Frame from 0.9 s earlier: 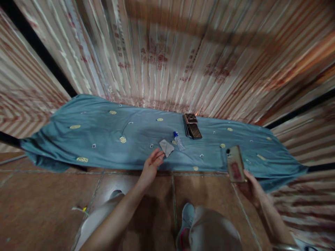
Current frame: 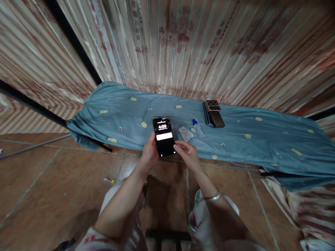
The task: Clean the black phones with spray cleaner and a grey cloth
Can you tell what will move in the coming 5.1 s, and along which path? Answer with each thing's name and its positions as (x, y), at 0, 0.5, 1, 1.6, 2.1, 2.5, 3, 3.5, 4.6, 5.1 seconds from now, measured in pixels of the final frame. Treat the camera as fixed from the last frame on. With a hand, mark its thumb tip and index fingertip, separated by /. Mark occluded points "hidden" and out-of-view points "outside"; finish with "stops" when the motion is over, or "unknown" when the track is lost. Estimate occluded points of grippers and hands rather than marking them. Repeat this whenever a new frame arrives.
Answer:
smartphone in a tan case: (164, 137) (173, 140) (175, 140) (178, 140) (179, 140) (180, 140) (181, 140) (180, 140) (182, 142) (185, 145)
left hand: (155, 130)/(165, 131) (162, 131)/(171, 133) (165, 131)/(173, 132) (167, 131)/(175, 132) (169, 131)/(178, 133) (170, 132)/(180, 132) (171, 130)/(180, 132) (171, 131)/(179, 134) (174, 132)/(180, 135) (177, 134)/(184, 138)
right hand: (172, 146)/(173, 143) (173, 154)/(171, 147) (174, 155)/(173, 147) (182, 146)/(178, 145) (186, 147)/(179, 145) (187, 148)/(181, 146) (185, 149)/(180, 145) (185, 149)/(181, 147) (189, 144)/(185, 147) (191, 143)/(188, 146)

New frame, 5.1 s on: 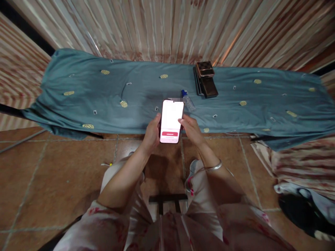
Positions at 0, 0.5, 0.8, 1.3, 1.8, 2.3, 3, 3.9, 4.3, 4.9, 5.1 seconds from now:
smartphone in a tan case: (171, 122) (172, 123) (171, 122) (171, 121) (167, 117) (167, 118) (163, 116) (164, 119) stops
left hand: (161, 111)/(170, 114) (162, 111)/(170, 115) (160, 111)/(169, 114) (161, 111)/(170, 115) (156, 108)/(165, 111) (156, 108)/(164, 112) (149, 105)/(158, 109) (151, 107)/(159, 110) stops
right hand: (177, 119)/(175, 123) (181, 115)/(176, 122) (180, 117)/(176, 122) (177, 117)/(172, 121) (175, 122)/(169, 123) (172, 123)/(167, 122) (167, 133)/(164, 129) (170, 130)/(163, 129) (172, 131)/(164, 129) stops

